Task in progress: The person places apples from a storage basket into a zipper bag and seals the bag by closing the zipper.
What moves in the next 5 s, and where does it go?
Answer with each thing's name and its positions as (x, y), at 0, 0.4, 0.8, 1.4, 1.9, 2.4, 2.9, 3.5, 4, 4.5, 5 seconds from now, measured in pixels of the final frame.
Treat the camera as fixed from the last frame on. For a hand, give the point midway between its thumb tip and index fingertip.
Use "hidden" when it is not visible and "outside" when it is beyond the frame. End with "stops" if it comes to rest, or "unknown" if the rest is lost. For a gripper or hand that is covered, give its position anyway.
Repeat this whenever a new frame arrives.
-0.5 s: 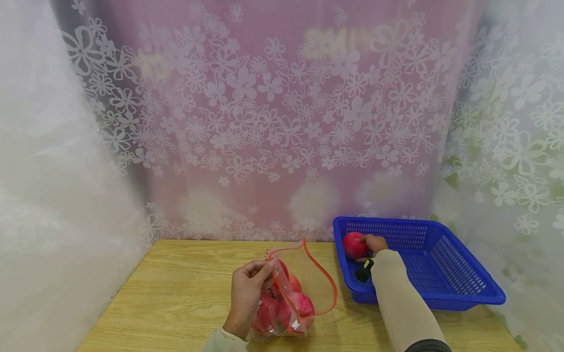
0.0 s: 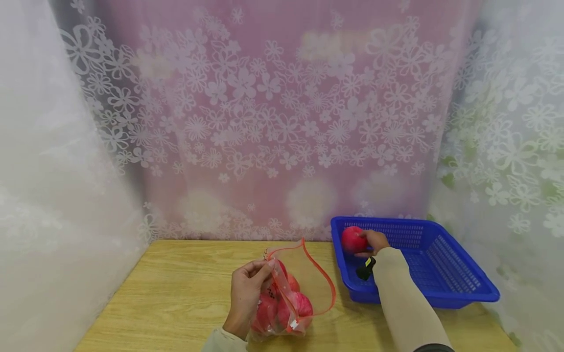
red apple: (353, 240) (356, 238) (358, 232) (359, 230) (360, 239) (356, 252) (342, 264) (319, 279) (307, 280) (296, 283) (296, 283)
clear printed zipper bag with apples: (290, 295) (288, 298) (290, 294) (289, 291) (288, 293) (281, 302) stops
right hand: (368, 235) (369, 232) (370, 224) (371, 222) (374, 229) (371, 240) (354, 251) (329, 263) (315, 265) (313, 262) (316, 267)

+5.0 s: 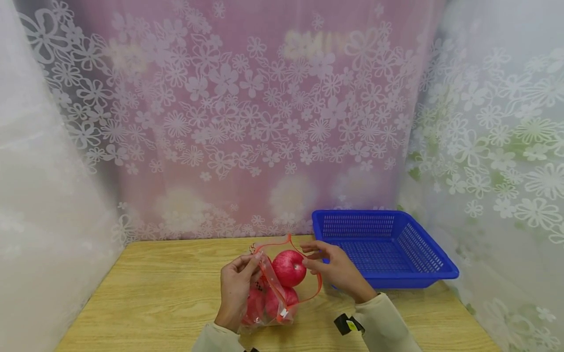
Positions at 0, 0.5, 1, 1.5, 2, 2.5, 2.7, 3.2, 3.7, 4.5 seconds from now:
red apple: (289, 268) (289, 268) (289, 268) (289, 268) (289, 268) (289, 268) (289, 268) (291, 265) (286, 260) (271, 253)
clear printed zipper bag with apples: (276, 288) (275, 288) (275, 288) (275, 288) (273, 289) (273, 288) (274, 287) (275, 289) (271, 285) (273, 276)
left hand: (266, 253) (265, 253) (266, 252) (267, 253) (267, 248) (286, 230) (298, 235) (295, 246) (280, 234) (239, 231)
right hand: (306, 252) (307, 266) (294, 315) (279, 321) (283, 322) (289, 324) (291, 324) (304, 320) (320, 307) (332, 250)

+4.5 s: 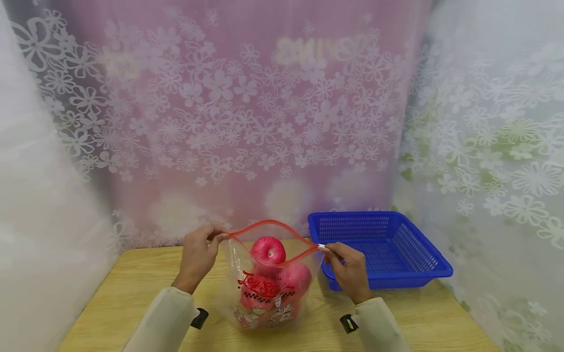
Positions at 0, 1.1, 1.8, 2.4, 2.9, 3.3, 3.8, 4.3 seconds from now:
red apple: (268, 255) (259, 271) hidden hidden hidden hidden hidden hidden
clear printed zipper bag with apples: (270, 279) (265, 282) (268, 292) (268, 292) (267, 292) (268, 291) (275, 290) (278, 291)
left hand: (235, 234) (230, 252) (301, 248) (309, 255) (314, 257) (296, 258) (254, 258) (230, 258)
right hand: (328, 251) (319, 253) (315, 253) (312, 254) (312, 257) (315, 256) (332, 252) (339, 254)

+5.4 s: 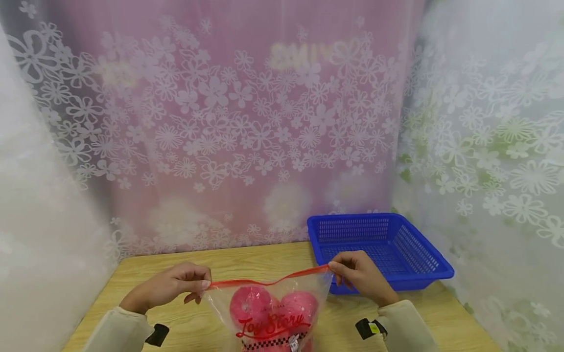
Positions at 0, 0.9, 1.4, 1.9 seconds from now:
clear printed zipper bag with apples: (271, 315) (264, 292) stops
left hand: (213, 286) (225, 252) (224, 255) (226, 250)
right hand: (335, 267) (303, 232) stops

